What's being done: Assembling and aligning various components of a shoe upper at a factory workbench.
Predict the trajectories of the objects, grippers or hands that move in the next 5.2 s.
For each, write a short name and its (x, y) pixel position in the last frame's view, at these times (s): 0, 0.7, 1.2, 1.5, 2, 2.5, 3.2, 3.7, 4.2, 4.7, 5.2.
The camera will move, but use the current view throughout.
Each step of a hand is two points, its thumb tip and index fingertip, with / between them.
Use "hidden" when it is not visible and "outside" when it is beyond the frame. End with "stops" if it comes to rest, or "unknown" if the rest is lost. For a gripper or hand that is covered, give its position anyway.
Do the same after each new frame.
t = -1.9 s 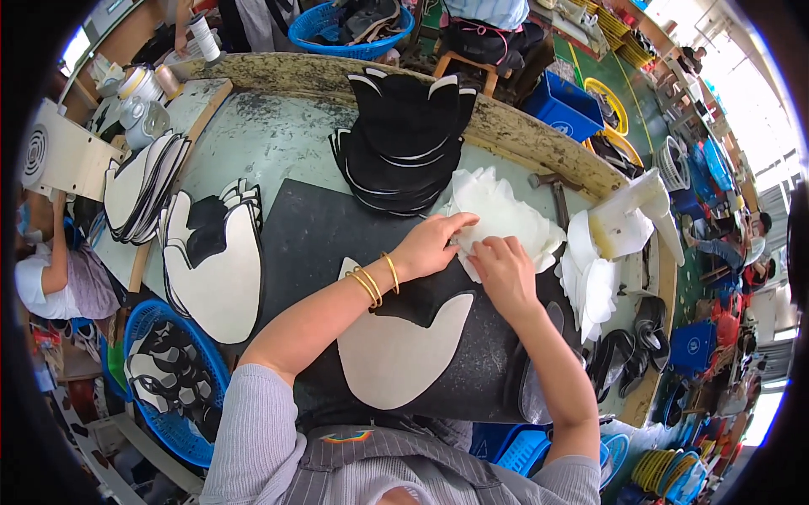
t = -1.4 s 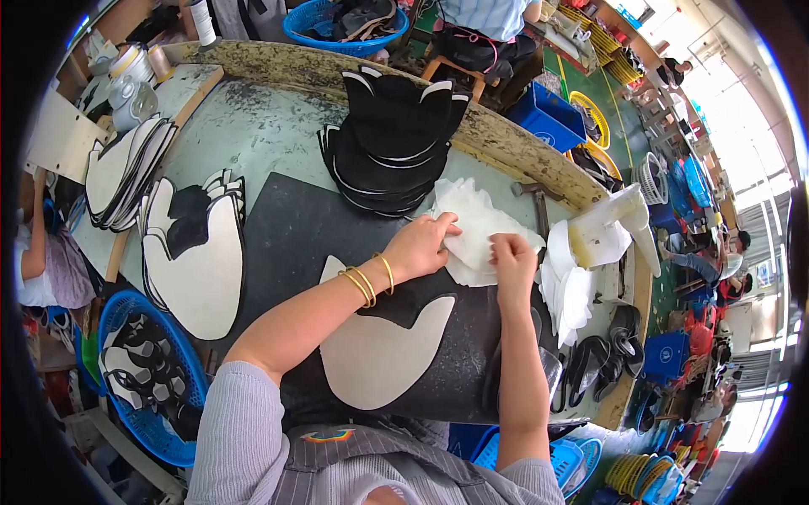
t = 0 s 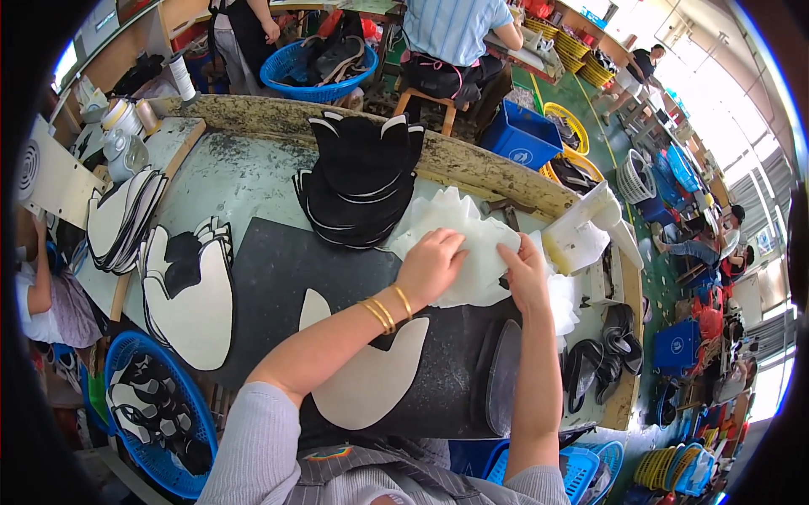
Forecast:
stack of thin white sheets: (465, 250) (454, 249) (450, 252) (437, 247) (459, 242) (458, 255) (451, 245) (440, 248) stops
translucent white half-moon sheet: hidden hidden hidden hidden hidden hidden (315, 256) (370, 376) (362, 409) (374, 408) (357, 401)
left hand: (464, 254)/(463, 238) (392, 186)/(377, 177) (405, 217)/(403, 214) (407, 215)/(402, 220) (426, 242)/(423, 220) (448, 244)/(436, 206) (278, 237)/(285, 241) (357, 380)/(355, 355) (338, 404)/(344, 368) (353, 414)/(357, 397) (328, 383)/(326, 370)
right hand: (501, 244)/(498, 238) (500, 249)/(500, 240) (478, 251)/(492, 232) (462, 240)/(498, 214) (492, 229)/(489, 234) (614, 273)/(614, 260) (500, 238)/(500, 242) (393, 372)/(379, 368) (383, 405)/(376, 393) (405, 391)/(392, 387) (382, 398)/(385, 396)

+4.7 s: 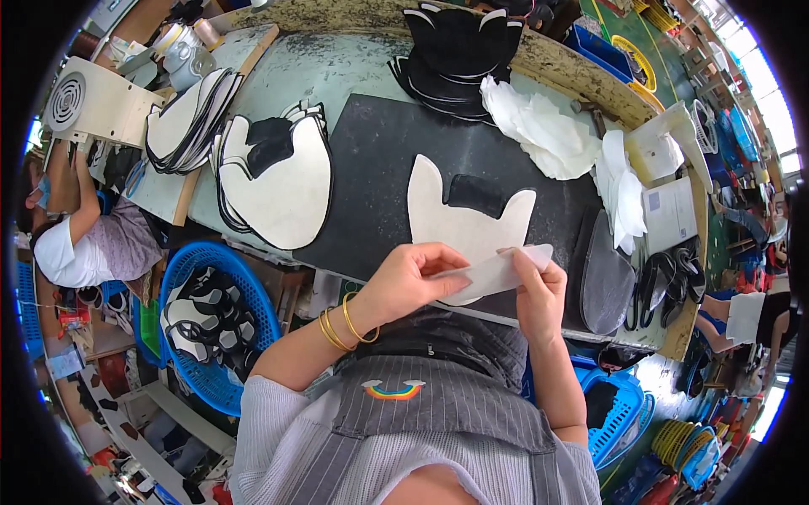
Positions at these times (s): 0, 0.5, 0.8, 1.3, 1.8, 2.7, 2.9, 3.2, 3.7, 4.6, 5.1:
translucent white half-moon sheet: (493, 271) (461, 275) (455, 272) (462, 276) (468, 275) stops
printed paper sheet: (669, 215) (669, 215) (669, 215) (669, 215) (669, 215) (653, 238) (642, 253) (281, 297) (262, 302) hidden hidden
white half-moon toe stiffener: hidden hidden hidden hidden hidden hidden hidden hidden hidden (632, 208) (600, 232)
left hand: (464, 284)/(468, 266) (430, 258)/(426, 246) (428, 255)/(421, 237) (451, 336)/(460, 290) (438, 249)/(436, 206) (515, 314)/(518, 272) (507, 325)/(464, 236) (287, 317)/(286, 283) (260, 313)/(256, 310) (604, 259)/(612, 242) (577, 253)/(573, 247)
right hand: (520, 257)/(506, 254) (482, 277)/(483, 277) (477, 278)/(481, 276) (503, 274)/(518, 267) (456, 307)/(459, 283) (648, 217)/(685, 231) (703, 259)/(716, 239) (436, 272)/(417, 258) (506, 314)/(502, 313) (612, 222)/(624, 207) (633, 225)/(627, 205)

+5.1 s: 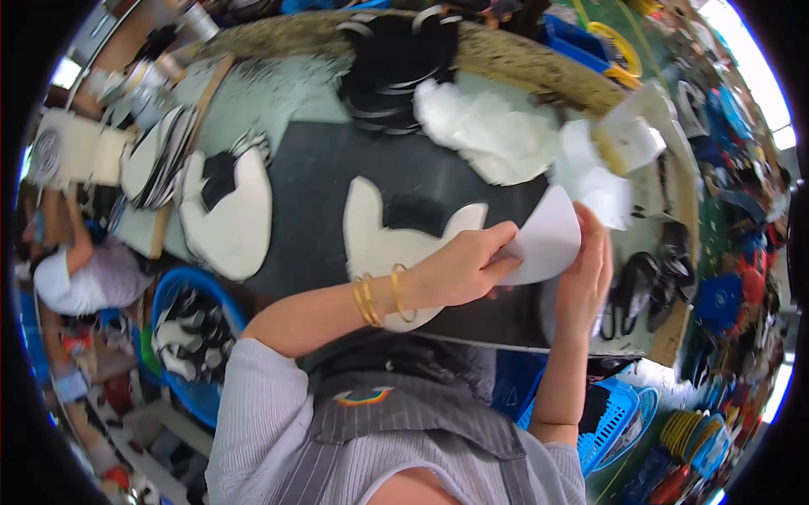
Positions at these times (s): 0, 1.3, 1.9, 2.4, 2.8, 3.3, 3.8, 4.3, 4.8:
white half-moon toe stiffener: (544, 242) (359, 304) stops
black fabric lining piece: hidden (586, 290) (472, 251) (437, 265) (407, 292) (441, 290) (477, 299) (413, 345) (413, 271)
clear plastic backing film: hidden hidden hidden hidden (479, 298) (456, 262) hidden hidden hidden
left hand: (518, 268)/(514, 260) (497, 356)/(505, 329) (420, 281)/(431, 271) (425, 292)/(439, 278) (432, 297)/(422, 299) (425, 273)/(442, 287) (480, 366)/(482, 350) (370, 297)/(414, 310) (368, 240)/(362, 221)
right hand: (589, 229)/(582, 206) (564, 320)/(566, 320) (438, 311)/(433, 280) (455, 300)/(445, 293) (494, 285)/(501, 267) (440, 315)/(439, 321) (529, 388)/(492, 375) (486, 321)/(434, 305) (457, 263)/(460, 252)

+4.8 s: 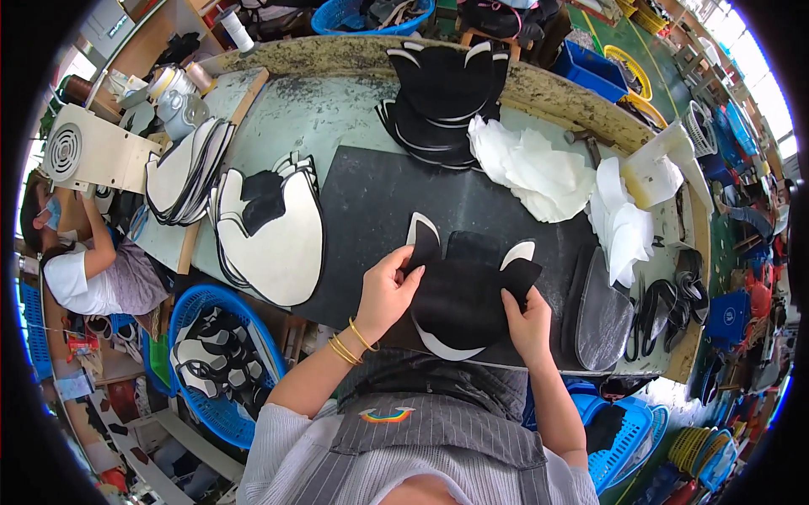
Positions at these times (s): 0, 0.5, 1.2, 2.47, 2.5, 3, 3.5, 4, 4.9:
cream U-shaped shoe upper: (276, 252) (276, 252) (276, 252) (276, 252) (276, 252) (276, 252) (276, 252) (290, 236) (448, 284)
left hand: (422, 270)/(416, 250) (420, 272)/(412, 243) (468, 388)/(470, 331) (439, 356)/(461, 322) (438, 355)/(461, 322) (440, 265)/(443, 234) (340, 277)/(319, 260) (262, 239)/(267, 236) (468, 350)/(470, 334)
right hand: (504, 293)/(507, 281) (504, 294)/(509, 282) (531, 274)/(542, 262) (496, 348)/(488, 334) (495, 345)/(488, 333) (431, 325)/(424, 282) (481, 354)/(469, 333) (302, 280)/(297, 253) (566, 203)/(568, 200)

